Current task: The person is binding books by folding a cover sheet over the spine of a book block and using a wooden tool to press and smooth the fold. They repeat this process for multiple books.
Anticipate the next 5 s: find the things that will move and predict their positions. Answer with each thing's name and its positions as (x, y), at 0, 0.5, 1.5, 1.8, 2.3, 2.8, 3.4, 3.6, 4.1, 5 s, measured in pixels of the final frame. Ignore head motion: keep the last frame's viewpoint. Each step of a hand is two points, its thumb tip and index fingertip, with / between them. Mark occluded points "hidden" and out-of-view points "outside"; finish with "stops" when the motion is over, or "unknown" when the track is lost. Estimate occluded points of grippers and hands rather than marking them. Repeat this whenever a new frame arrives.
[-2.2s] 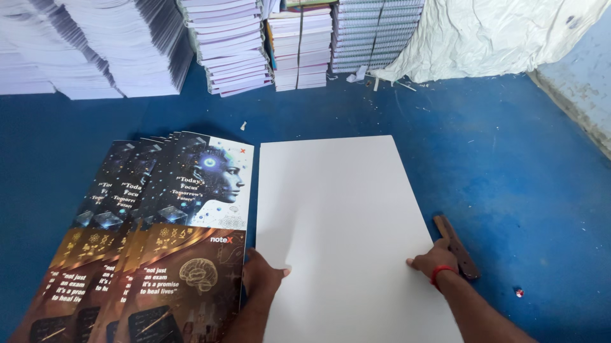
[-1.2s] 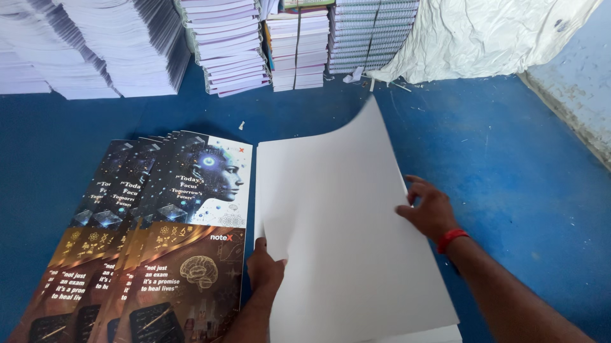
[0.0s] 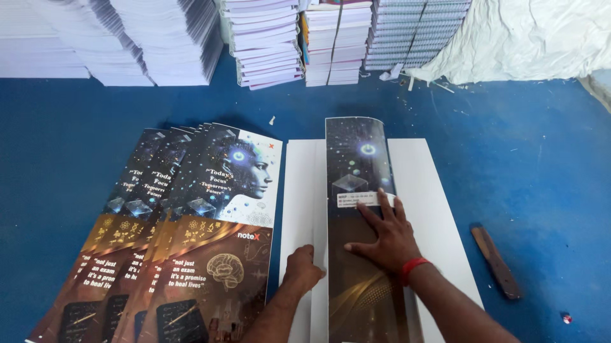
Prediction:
printed cover sheet with white reverse: (365, 227) (359, 230) (353, 233) (353, 234) (355, 235) (351, 232) stops
flat brown wooden tool: (496, 262) (496, 262) (496, 262) (496, 262) (496, 262) (496, 262) (496, 262) (496, 262) (496, 262) (488, 250)
left hand: (322, 270)/(313, 258) (313, 241)/(309, 241) (316, 241)/(310, 245) (316, 242)/(310, 246) (315, 243)/(310, 246) (309, 245)/(304, 243) (327, 237)/(329, 226) (341, 239)/(337, 227) (345, 241)/(341, 222) (345, 240)/(341, 221)
right hand: (347, 250)/(359, 204) (332, 254)/(346, 207) (325, 260)/(339, 214) (325, 259)/(339, 215) (324, 260)/(338, 216) (348, 278)/(342, 217) (349, 276)/(343, 216) (346, 260)/(343, 215) (391, 229)/(388, 208) (476, 242)/(488, 233)

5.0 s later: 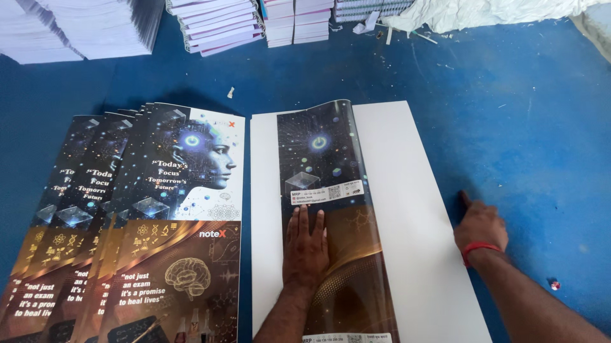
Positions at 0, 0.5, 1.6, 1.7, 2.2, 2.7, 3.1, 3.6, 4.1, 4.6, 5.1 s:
printed cover sheet with white reverse: (332, 217) (334, 217) (327, 216) (324, 217) (319, 217) (319, 218) (319, 219) stops
flat brown wooden tool: (477, 224) (371, 195) (370, 218) (368, 220) (366, 221) (373, 247) (376, 264) (378, 281) (385, 305) (388, 333) outside
left hand: (325, 231)/(320, 210) (326, 233)/(320, 212) (321, 233)/(315, 212) (316, 237)/(311, 216) (312, 235)/(305, 214) (310, 236)/(306, 214) (310, 237)/(305, 215) (330, 247)/(303, 215) stops
right hand: (466, 219)/(478, 208) (358, 210)/(351, 196) (358, 230)/(351, 216) (356, 230)/(349, 216) (355, 228)/(348, 216) (363, 253)/(356, 248) (366, 268)/(358, 261) (366, 283)/(356, 275) (366, 310)/(361, 299) (375, 329)/(360, 328) outside

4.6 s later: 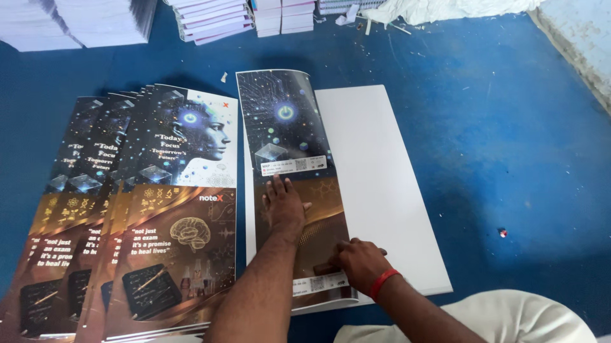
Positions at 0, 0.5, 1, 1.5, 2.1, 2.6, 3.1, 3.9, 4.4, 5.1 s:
flat brown wooden tool: (350, 261) (356, 285) (355, 291) (364, 225) (351, 188) (345, 168) (343, 156) (338, 133) (337, 124) (335, 111)
left hand: (311, 206)/(285, 177) (312, 207)/(285, 178) (311, 209)/(285, 181) (310, 207)/(296, 183) (305, 204)/(295, 182) (304, 203)/(294, 180) (304, 203)/(293, 179) (304, 200)/(292, 177) (304, 201)/(293, 178) (305, 203)/(294, 182)
right hand: (342, 264)/(331, 266) (338, 294)/(339, 295) (347, 298)/(346, 299) (362, 227)/(349, 219) (347, 189)/(344, 183) (338, 169)/(338, 164) (337, 160)/(336, 153) (334, 136)/(333, 131) (331, 126)/(330, 121) (330, 111)/(330, 111)

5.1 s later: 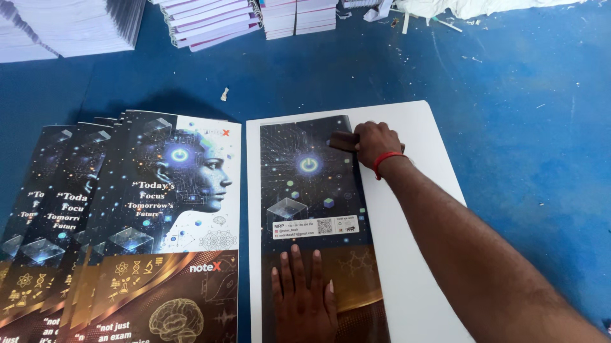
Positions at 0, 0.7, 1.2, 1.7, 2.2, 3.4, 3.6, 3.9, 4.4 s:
printed cover sheet with white reverse: (317, 244) (319, 243) (317, 243) (318, 242) (317, 241) (321, 246) (325, 255) (322, 264) (263, 269)
flat brown wooden tool: (366, 144) (368, 134) (369, 127) (390, 138) (453, 175) (487, 213) stops
left hand: (330, 282)/(314, 251) (330, 285)/(315, 252) (329, 284)/(314, 252) (327, 281)/(312, 250) (326, 279)/(310, 247) (371, 320)/(360, 302) (369, 307)/(360, 292) (371, 291)/(364, 285) (258, 266)/(237, 230)
right hand: (358, 144)/(359, 143) (358, 133)/(359, 127) (361, 129)/(369, 123) (381, 137)/(394, 136) (443, 172)/(457, 171) (373, 301)/(379, 286) (376, 307)/(374, 288) (366, 326)/(366, 285) outside/(369, 329)

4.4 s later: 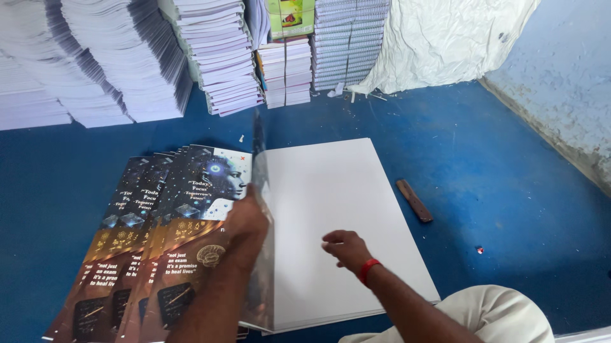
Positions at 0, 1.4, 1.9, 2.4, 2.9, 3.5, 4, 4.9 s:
printed cover sheet with white reverse: (260, 224) (196, 228) stops
printed cover sheet with white reverse: (336, 227) (336, 227) (336, 227) (327, 216) (325, 214) (314, 198) (295, 188) (287, 182)
left hand: (259, 205)/(247, 186) (203, 238)/(161, 227) (281, 247)/(255, 230) (276, 252)/(258, 240) (273, 246)/(261, 240) (283, 232)/(280, 237) (271, 227)/(268, 228) (275, 218)/(271, 215)
right hand: (323, 243)/(323, 238) (388, 249)/(407, 239) (392, 243)/(411, 236) (406, 234)/(410, 221) (410, 203)/(411, 194) (329, 209)/(322, 199) (299, 232)/(303, 192) (293, 211)/(298, 176)

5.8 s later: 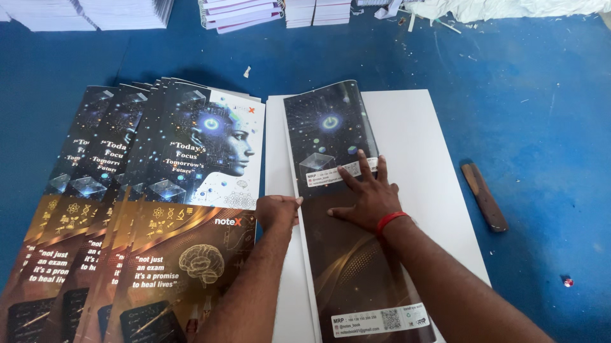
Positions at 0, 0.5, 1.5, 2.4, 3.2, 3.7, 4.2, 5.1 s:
left hand: (300, 200)/(297, 203) (304, 200)/(298, 205) (300, 196)/(291, 193) (321, 201)/(318, 187) (280, 197)/(287, 198) (287, 200)/(287, 199) (318, 212)/(324, 188) (318, 215)/(330, 193)
right hand: (331, 218)/(341, 170) (326, 220)/(339, 174) (328, 231)/(341, 170) (330, 226)/(338, 173) (325, 234)/(339, 175) (326, 236)/(340, 177) (330, 224)/(338, 176) (456, 201)/(466, 180)

